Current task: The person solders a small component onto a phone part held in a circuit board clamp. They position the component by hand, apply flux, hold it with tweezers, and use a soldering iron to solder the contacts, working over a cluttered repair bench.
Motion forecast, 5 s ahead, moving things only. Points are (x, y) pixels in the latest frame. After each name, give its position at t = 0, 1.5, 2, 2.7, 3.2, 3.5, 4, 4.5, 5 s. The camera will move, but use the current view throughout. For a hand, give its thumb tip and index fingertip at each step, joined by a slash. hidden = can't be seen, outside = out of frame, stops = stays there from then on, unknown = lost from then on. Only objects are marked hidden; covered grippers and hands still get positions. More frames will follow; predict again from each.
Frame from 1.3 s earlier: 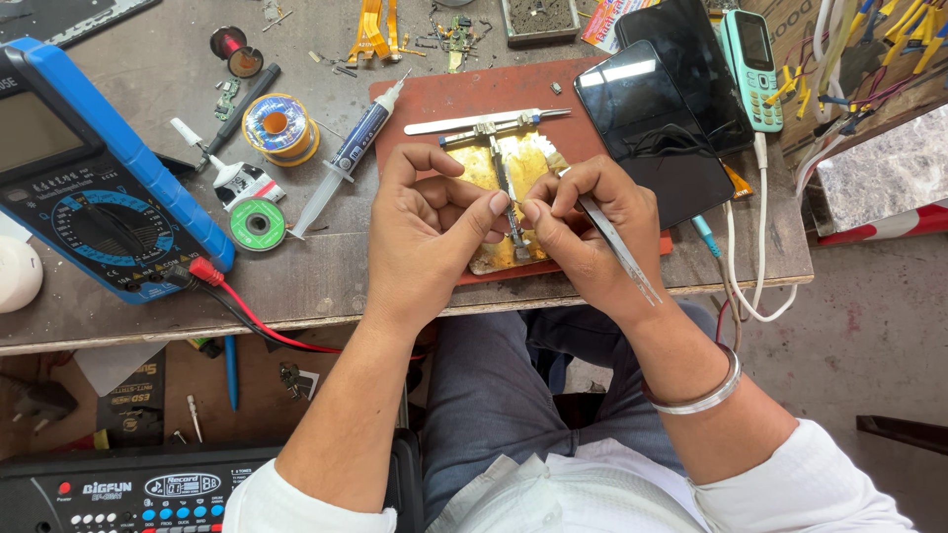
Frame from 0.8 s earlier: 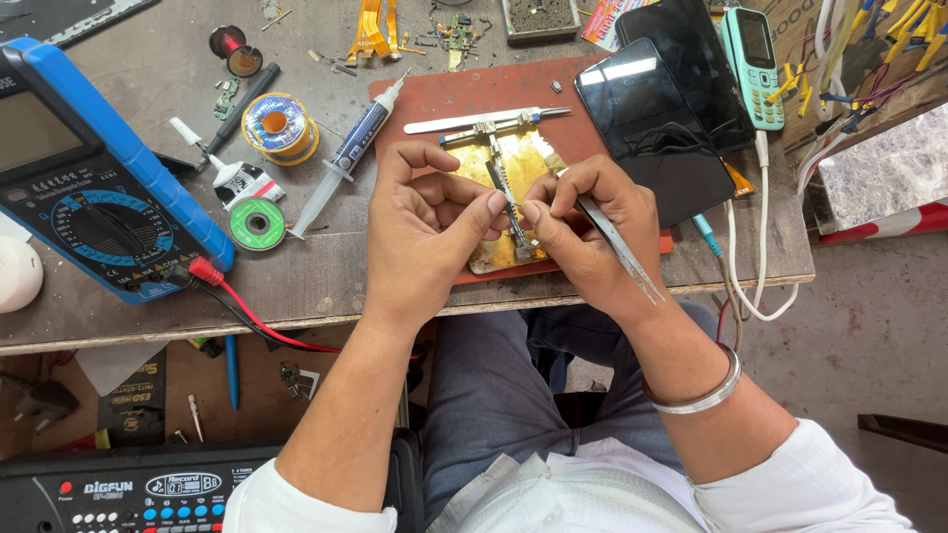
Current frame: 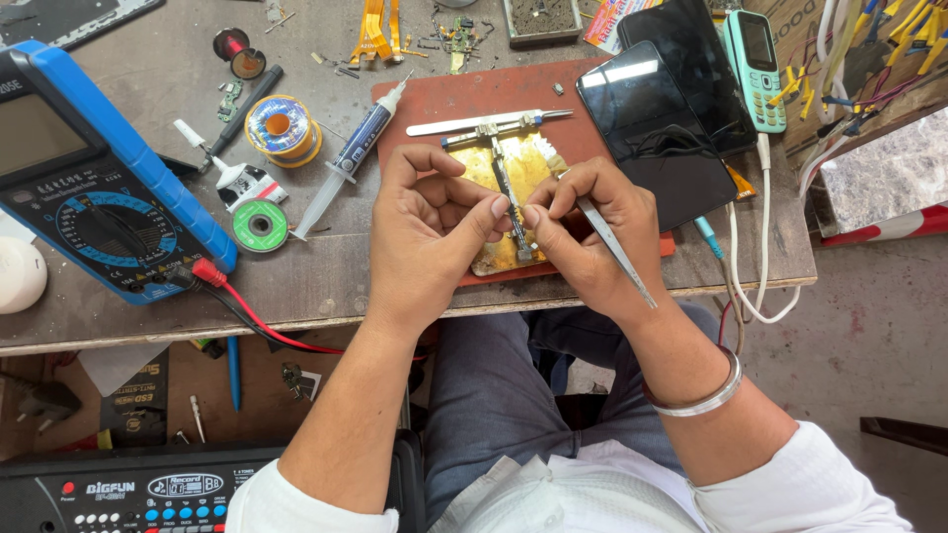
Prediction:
small black flex circuit strip: (514, 216) (527, 219) (524, 217) (524, 213) (521, 219) (523, 222) (527, 222) (525, 225) (522, 240)
metal tweezers with taped end: (598, 224) (609, 225) (607, 223) (604, 225) (598, 229) (585, 237) (609, 225) (606, 225) (589, 227)
left hand: (497, 202)/(456, 170) (511, 224)/(513, 187) (513, 224)/(516, 193) (521, 223)/(503, 174) (521, 225)/(481, 177) (521, 226)/(476, 193) (516, 221)/(462, 179) (515, 225)/(466, 185) (518, 243)/(479, 194)
right hand: (530, 210)/(561, 211) (540, 207)/(570, 212) (538, 206)/(570, 209) (538, 211)/(569, 213) (532, 218)/(565, 218) (534, 217)/(564, 221) (541, 211)/(576, 218) (534, 217)/(572, 220) (531, 233)/(561, 229)

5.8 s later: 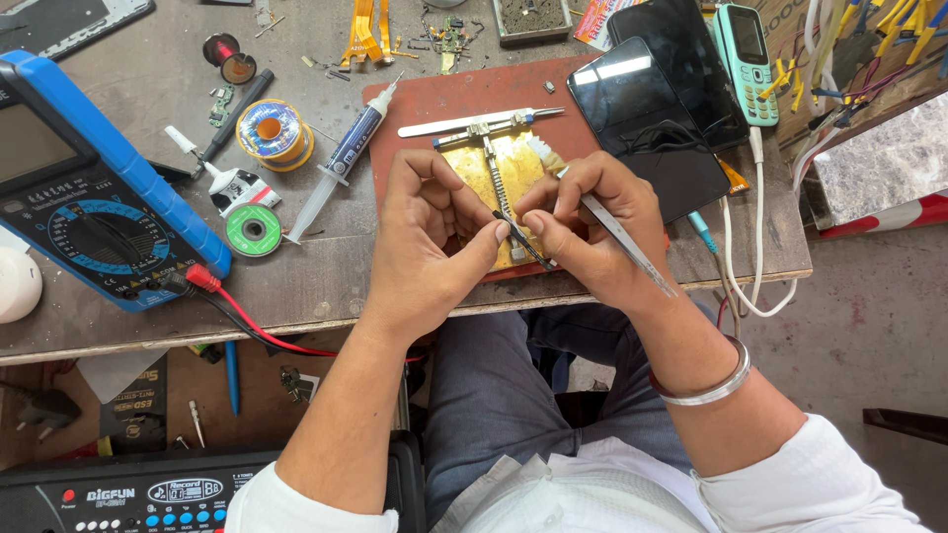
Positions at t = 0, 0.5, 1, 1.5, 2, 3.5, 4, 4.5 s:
small black flex circuit strip: (520, 238) (517, 239) (514, 233) (518, 233) (518, 235) (505, 239) (496, 239) (494, 221)
metal tweezers with taped end: (604, 218) (598, 228) (599, 222) (601, 217) (587, 231) (597, 228) (603, 221) (589, 227)
left hand: (504, 227)/(457, 183) (508, 227)/(466, 182) (507, 222)/(462, 176) (508, 224)/(460, 186) (511, 223)/(466, 188) (497, 210)/(438, 184) (489, 209)/(432, 181) (479, 198)/(417, 171)
right hand: (535, 221)/(564, 214) (525, 228)/(562, 221) (530, 220)/(566, 217) (530, 217)/(568, 214) (530, 219)/(564, 221) (519, 227)/(562, 217) (531, 210)/(568, 214) (513, 227)/(552, 222)

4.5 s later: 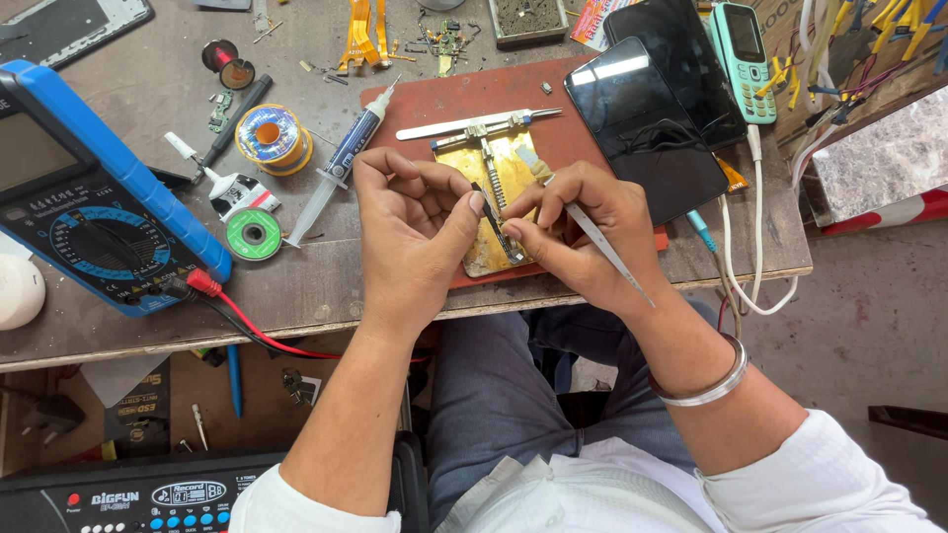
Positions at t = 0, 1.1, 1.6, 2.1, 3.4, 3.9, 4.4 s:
small black flex circuit strip: (493, 222) (507, 217) (513, 203) (510, 205) (510, 205) (512, 208) (500, 192)
metal tweezers with taped end: (588, 227) (605, 217) (603, 218) (619, 211) (605, 221) (605, 222) (617, 203)
left hand: (478, 200)/(416, 173) (492, 209)/(448, 172) (506, 217)/(473, 184) (496, 211)/(463, 178) (499, 211)/(473, 174) (503, 214)/(482, 177) (497, 206)/(470, 148)
right hand: (512, 227)/(551, 222) (529, 209)/(569, 206) (533, 206)/(568, 205) (538, 207)/(586, 185) (533, 211)/(567, 204) (533, 213)/(568, 210) (581, 174)/(573, 167)

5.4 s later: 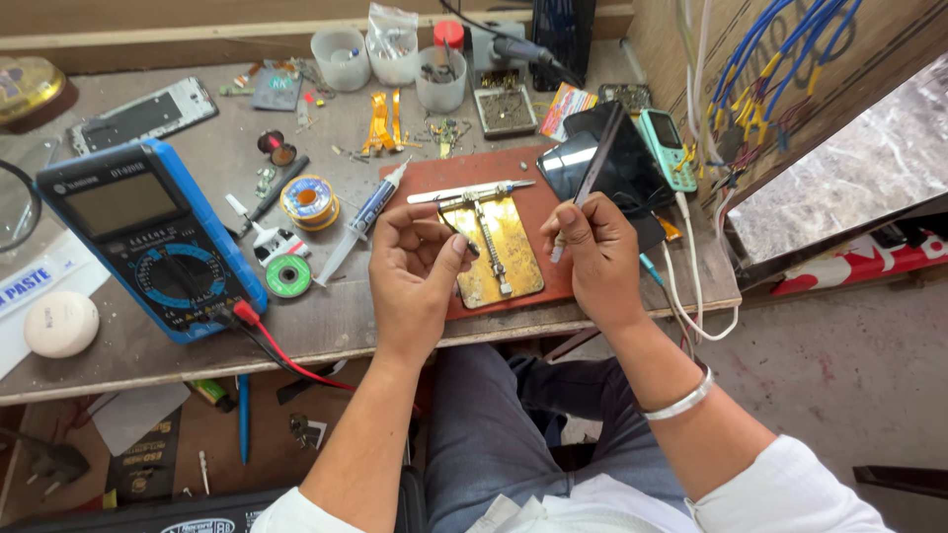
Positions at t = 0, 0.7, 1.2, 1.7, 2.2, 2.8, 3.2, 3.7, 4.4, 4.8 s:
small black flex circuit strip: (461, 240) (463, 242) (466, 246) (482, 256) (498, 282) stops
metal tweezers with taped end: (588, 181) (539, 221) (534, 206) stops
grey-blue soldering iron: (524, 52) (524, 52) (534, 44) (623, 296) (608, 308) (642, 313) stops
left hand: (461, 240)/(435, 213) (463, 242)/(442, 218) (466, 248)/(452, 207) (475, 256)/(468, 232) (492, 284)/(486, 263) (494, 283)/(487, 265) (494, 282)/(485, 271) (495, 284)/(491, 259) stops
right hand: (562, 209)/(562, 230) (527, 201)/(543, 169) (493, 10)/(492, 30) (572, 269)/(583, 236) (568, 290)/(565, 253) (571, 292)/(582, 274) (570, 294)/(584, 276) (565, 293)/(572, 283) (555, 290)/(564, 281) (552, 290)/(565, 283)

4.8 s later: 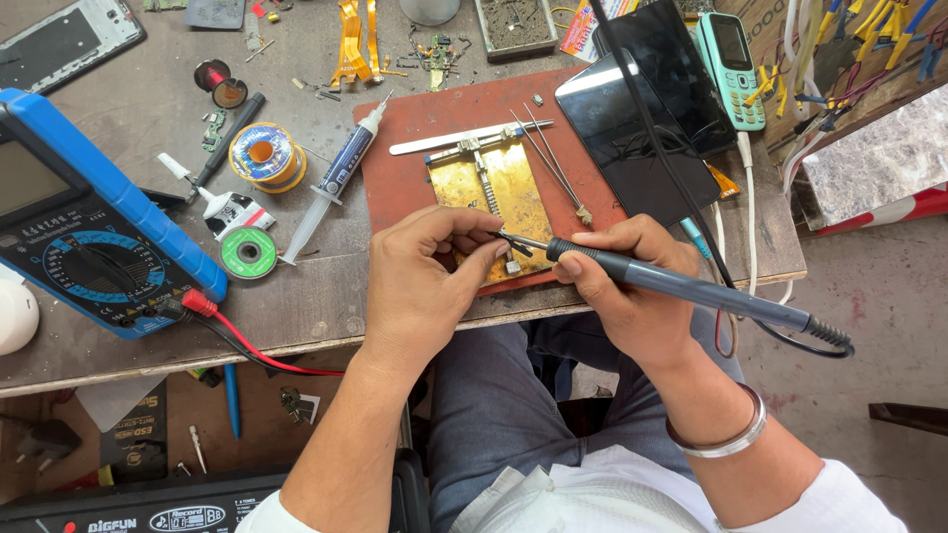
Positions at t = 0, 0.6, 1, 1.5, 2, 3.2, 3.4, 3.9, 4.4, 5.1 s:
grey-blue soldering iron: (670, 281) (667, 285) (668, 289) (665, 295) (662, 300) (654, 263) (645, 270) (621, 270) (621, 278) (622, 282)
left hand: (502, 246)/(497, 224) (502, 247)/(500, 215) (493, 234)/(495, 219) (490, 233)/(494, 210) (489, 233)/(497, 219) (487, 229)/(488, 219) (492, 224)/(490, 216) (492, 220)/(484, 209) (513, 245)/(458, 236) (514, 248)/(456, 235)
right hand: (570, 253)/(585, 244) (566, 254)/(584, 243) (565, 256)/(584, 245) (562, 264)/(581, 247) (558, 265)/(579, 248) (589, 236)/(595, 199) (571, 243)/(581, 201) (542, 251)/(560, 209) (546, 247)/(563, 214) (549, 250)/(575, 211)

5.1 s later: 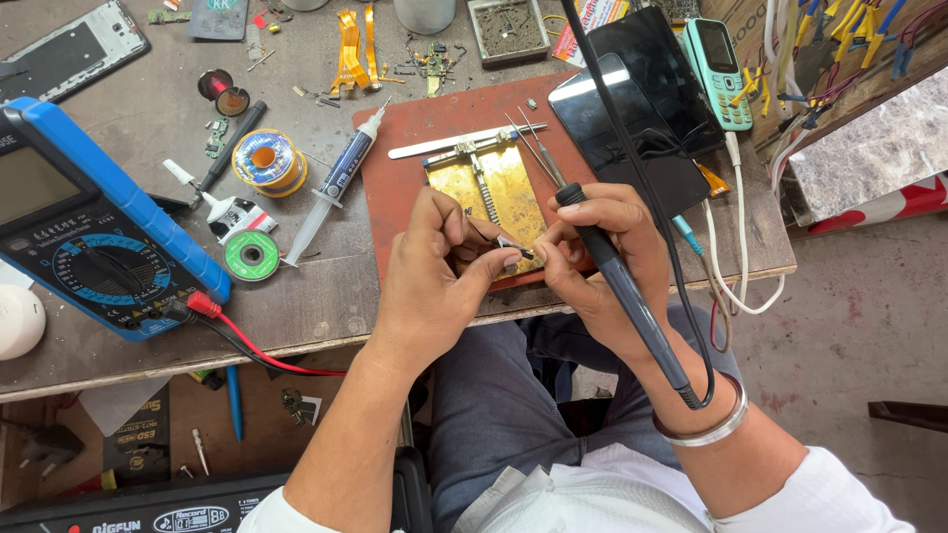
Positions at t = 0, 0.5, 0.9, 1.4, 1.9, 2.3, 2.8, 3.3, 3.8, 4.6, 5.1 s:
left hand: (511, 249)/(454, 237) (497, 239)/(448, 226) (515, 263)/(471, 229) (502, 246)/(461, 219) (514, 261)/(510, 217) (498, 240)/(497, 230) (504, 243)/(494, 237) (494, 234)/(483, 247) (491, 236)/(492, 238) (487, 230)/(483, 240) (505, 250)/(489, 208)
right hand: (545, 251)/(570, 212) (549, 244)/(587, 202) (551, 245)/(596, 198) (548, 249)/(584, 203) (546, 252)/(577, 207) (537, 258)/(564, 214) (536, 259)/(555, 215) (539, 257)/(564, 210) (540, 258)/(566, 210) (542, 261)/(560, 217) (533, 258)/(557, 207)

